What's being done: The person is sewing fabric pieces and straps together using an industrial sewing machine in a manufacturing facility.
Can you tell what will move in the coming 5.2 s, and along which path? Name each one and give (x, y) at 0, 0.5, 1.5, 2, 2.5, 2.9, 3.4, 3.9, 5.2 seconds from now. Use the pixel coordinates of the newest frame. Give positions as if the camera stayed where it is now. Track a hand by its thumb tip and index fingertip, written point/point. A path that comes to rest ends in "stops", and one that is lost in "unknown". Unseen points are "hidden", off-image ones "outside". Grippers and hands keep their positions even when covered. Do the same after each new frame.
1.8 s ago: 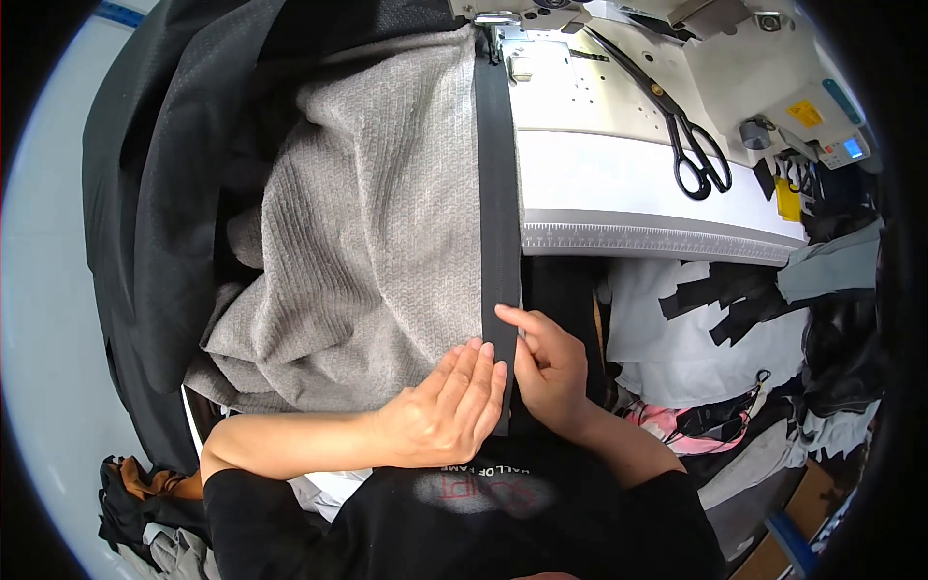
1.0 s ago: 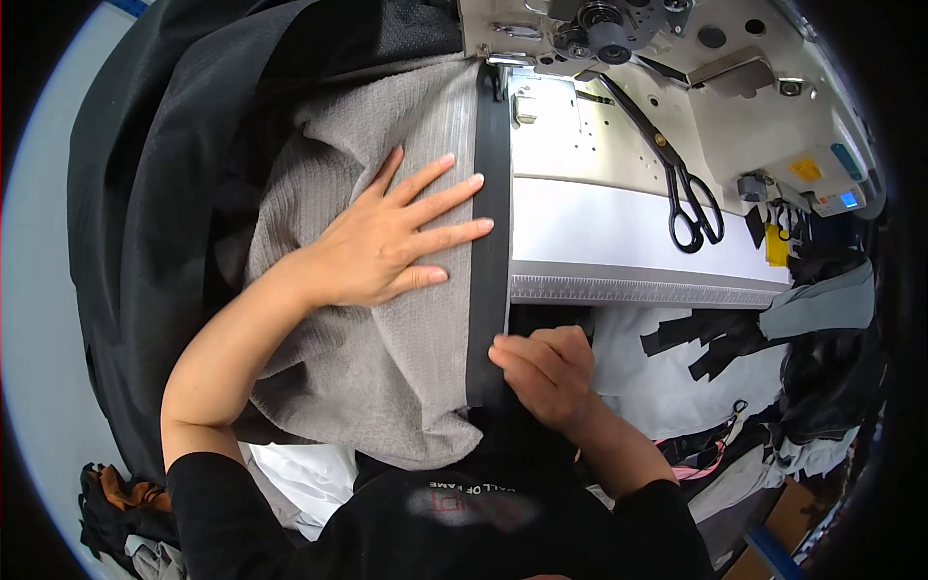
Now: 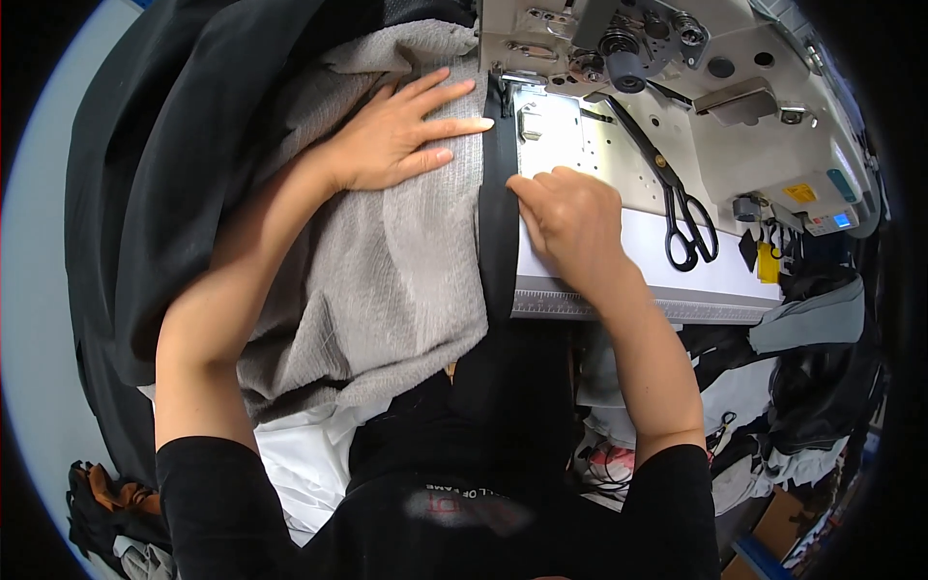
large gray and black fabric cover: (334, 225) (315, 210) (311, 231) (326, 224) (330, 217) (309, 203) (286, 248) (270, 276) (137, 170)
long black strap: (499, 217) (511, 253) (454, 297) (494, 263) (469, 278) (460, 232) (501, 214) (532, 318) (323, 268)
left hand: (448, 157)/(479, 126) (386, 231)/(379, 172) (477, 277)/(498, 230) (466, 356)/(489, 306) (461, 277)/(490, 260) (465, 196)/(483, 191) (423, 317)/(408, 298) (372, 436)/(369, 420) unknown
right hand: (520, 201)/(526, 202) (533, 278)/(464, 280) (456, 374)/(443, 376) (481, 371)/(499, 325) (487, 301)/(483, 288) (491, 209)/(488, 206) (495, 256)/(483, 234) (389, 376)/(378, 365) (200, 139)/(243, 103)

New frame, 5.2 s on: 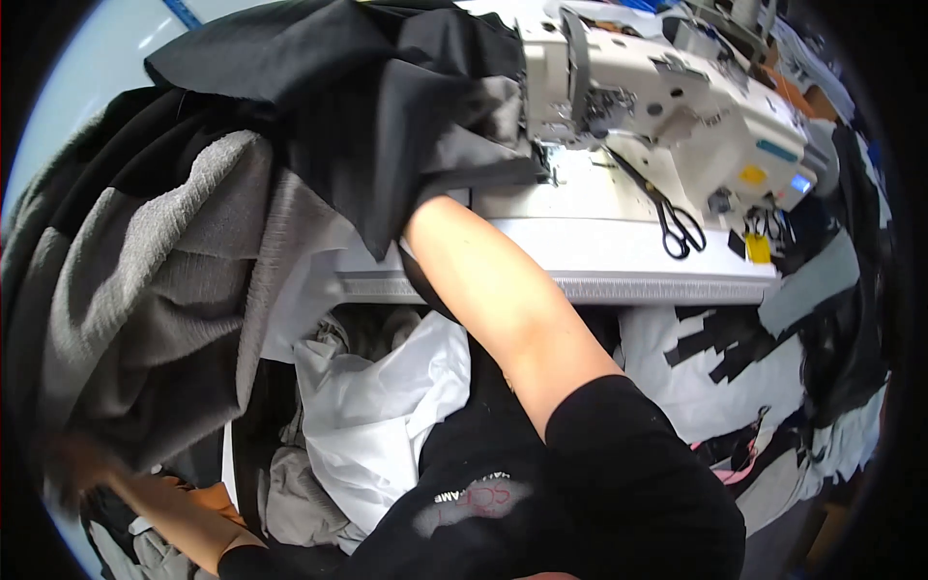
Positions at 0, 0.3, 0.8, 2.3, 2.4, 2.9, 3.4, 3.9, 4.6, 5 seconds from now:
large gray and black fabric cover: (261, 196) (358, 237) (382, 258) (423, 247) (423, 247) (406, 244) (398, 229) (399, 233) (388, 220) (396, 225)
long black strap: (418, 275) (545, 280) (551, 287) (541, 270) (538, 268) (520, 248) (510, 237) (530, 246) (504, 237) (524, 252)
left hand: (68, 397)/(51, 410) (288, 303)/(298, 283) (388, 186)/(394, 160) (532, 310)/(540, 281) (528, 292)/(538, 268) (519, 221)/(523, 216) (485, 197)/(497, 169) (521, 223)/(528, 201) (497, 197)/(509, 172) (522, 242)/(528, 226)
right hand: (341, 174)/(356, 160) (425, 372)/(414, 370) (484, 414)/(472, 392) (564, 312)/(556, 291) (561, 299)/(554, 280) (550, 228)/(542, 223) (555, 218)/(544, 205) (550, 215)/(543, 202) (530, 245)/(531, 230) (536, 251)/(532, 244)

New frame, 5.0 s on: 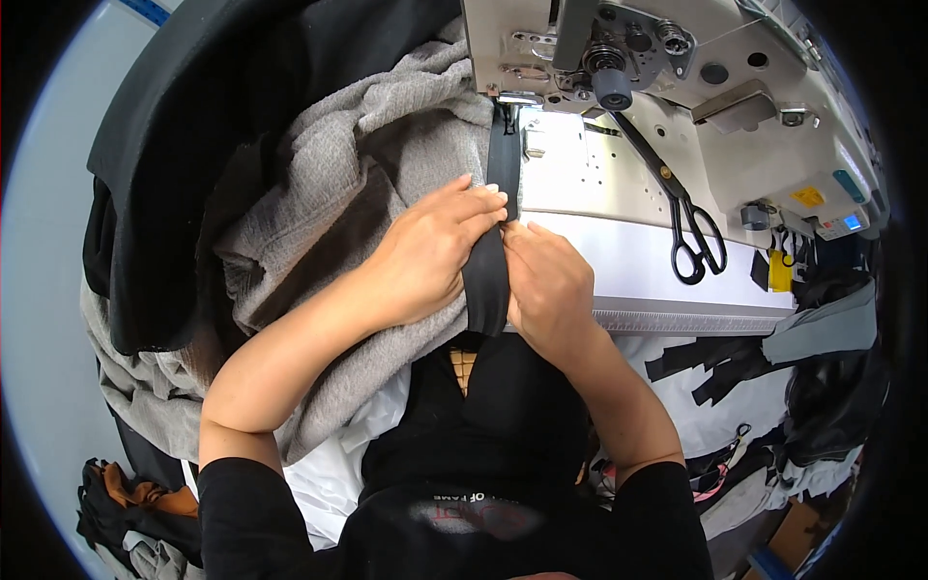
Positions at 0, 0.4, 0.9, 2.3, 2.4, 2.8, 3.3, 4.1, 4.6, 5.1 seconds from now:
large gray and black fabric cover: (304, 217) (293, 233) (293, 278) (314, 243) (313, 240) (302, 231) (275, 228) (318, 231) (309, 243) (312, 236)
long black strap: (487, 254) (479, 240) (591, 294) (507, 266) (507, 260) (488, 258) (481, 231) (512, 292) (498, 292) (510, 270)
left hand: (484, 240)/(498, 214) (434, 229)/(440, 178) (329, 155)/(330, 108) (485, 337)/(509, 299) (482, 329)/(506, 294) (485, 265)/(506, 241) (476, 207)/(499, 176) (302, 165)/(299, 155) (494, 337)/(494, 279) (512, 335)/(508, 280)
right hand: (505, 253)/(500, 243) (494, 239)/(500, 231) (470, 478)/(455, 451) (499, 386)/(499, 380) (494, 380)/(494, 372) (502, 325)/(499, 317) (478, 286)/(477, 283) (452, 427)/(432, 413) (487, 437)/(465, 418) (502, 411)/(505, 400)

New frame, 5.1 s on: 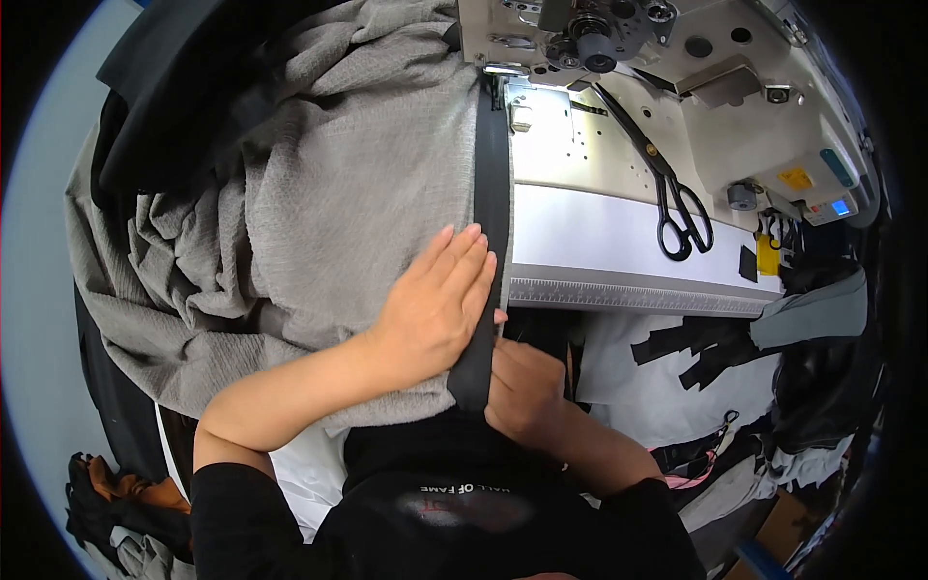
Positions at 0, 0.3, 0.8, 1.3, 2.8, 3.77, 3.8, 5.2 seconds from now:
large gray and black fabric cover: (290, 210) (291, 204) (267, 201) (251, 228) (275, 297) (281, 268) (284, 267) (281, 207)
long black strap: (493, 246) (480, 247) (480, 204) (386, 228) (407, 265) (474, 319) (477, 317) (484, 241)
left hand: (495, 314)/(491, 256) (474, 272)/(488, 241) (466, 173)/(477, 165) (390, 192)/(390, 172) (289, 111)/(295, 90) (441, 455)/(447, 420) (446, 460)/(453, 426) (454, 277)/(467, 216)
right hand: (485, 395)/(489, 382) (483, 322)/(478, 312) (491, 203)/(480, 193) (604, 373)/(605, 353) (423, 511)/(437, 515) (477, 435)/(508, 357) (480, 436)/(518, 354) (499, 298)/(485, 278)

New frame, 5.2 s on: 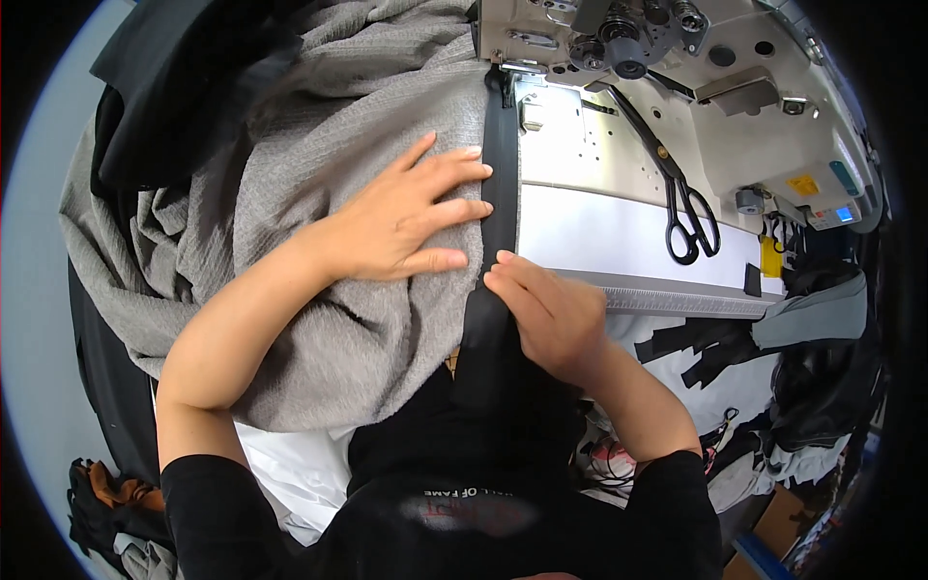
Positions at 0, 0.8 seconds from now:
large gray and black fabric cover: (290, 203) (269, 199)
long black strap: (497, 239) (505, 194)
left hand: (467, 275)/(480, 213) (482, 131)/(486, 101)
right hand: (513, 297)/(499, 276) (518, 180)/(516, 159)

